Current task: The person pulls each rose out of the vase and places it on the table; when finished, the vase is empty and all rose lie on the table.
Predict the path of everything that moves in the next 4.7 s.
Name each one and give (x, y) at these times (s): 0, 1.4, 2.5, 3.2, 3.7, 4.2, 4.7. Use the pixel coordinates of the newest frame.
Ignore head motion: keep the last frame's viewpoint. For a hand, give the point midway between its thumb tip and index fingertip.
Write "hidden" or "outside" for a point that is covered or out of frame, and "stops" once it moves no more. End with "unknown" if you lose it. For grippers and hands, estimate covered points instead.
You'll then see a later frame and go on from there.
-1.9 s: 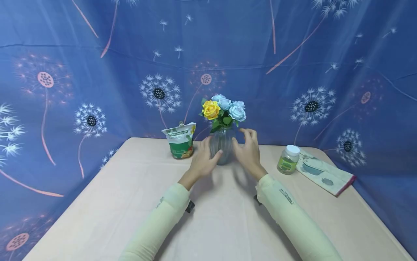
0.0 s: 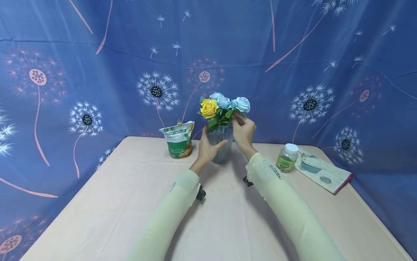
light blue rose: (241, 106) (249, 104) (240, 111) (250, 97) (258, 105) (274, 94) (291, 82)
right hand: (237, 114) (240, 115) (231, 125) (233, 116) (234, 118) (243, 113) (256, 105)

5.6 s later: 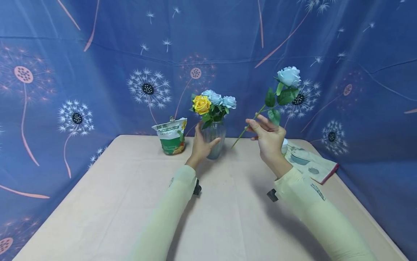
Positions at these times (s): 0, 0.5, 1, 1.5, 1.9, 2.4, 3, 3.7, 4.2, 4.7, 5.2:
light blue rose: (288, 78) (263, 101) (249, 131) (237, 155) (239, 165) (240, 162) (236, 164) stops
right hand: (257, 116) (256, 141) (254, 169) (247, 188) (249, 195) (247, 194) (246, 196) (261, 184) (252, 168) (239, 154) (230, 133)

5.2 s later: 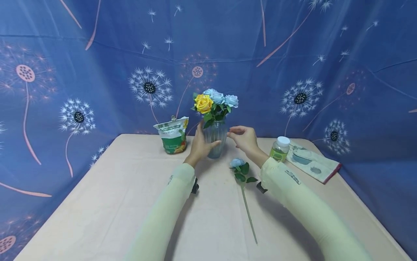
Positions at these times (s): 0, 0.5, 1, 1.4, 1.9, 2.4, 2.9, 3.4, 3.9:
light blue rose: (231, 102) (231, 102) (231, 102) (232, 101) (242, 96) (240, 96) (242, 94) (243, 94) (250, 89)
right hand: (232, 132) (228, 119) (228, 115) (229, 114) (236, 106) (231, 108) (229, 110) (229, 112) (232, 110)

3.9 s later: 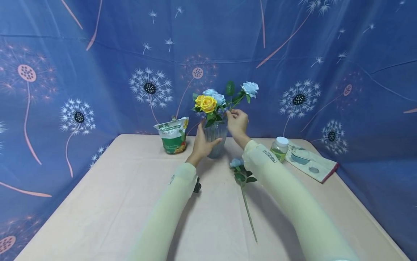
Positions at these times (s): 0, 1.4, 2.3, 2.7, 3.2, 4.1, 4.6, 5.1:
light blue rose: (250, 90) (266, 84) (285, 60) (288, 57) (278, 73) (268, 123) (265, 145) (264, 157)
right hand: (232, 110) (237, 104) (255, 87) (261, 90) (258, 111) (271, 162) (280, 181) (279, 191)

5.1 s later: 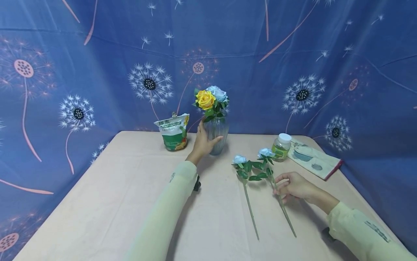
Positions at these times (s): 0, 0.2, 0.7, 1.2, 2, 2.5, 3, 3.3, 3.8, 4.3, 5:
light blue rose: (266, 154) (266, 156) (266, 159) (264, 160) (255, 181) stops
right hand: (281, 189) (281, 190) (281, 192) (278, 192) (280, 186) (264, 161) (234, 138) (223, 125) (218, 118) (219, 117) (216, 116)

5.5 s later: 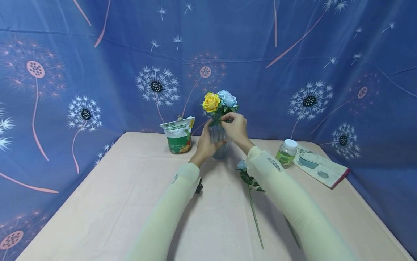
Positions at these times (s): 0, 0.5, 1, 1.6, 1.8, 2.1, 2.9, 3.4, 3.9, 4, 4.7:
yellow rose: (212, 103) (215, 105) (212, 104) (225, 108) (231, 104) (253, 104) (281, 108) (290, 100) (306, 91) (309, 91) (316, 82)
right hand: (224, 119) (228, 114) (225, 118) (227, 119) (229, 118) (236, 115) (248, 110) (251, 107) (263, 101) (265, 100) (278, 108)

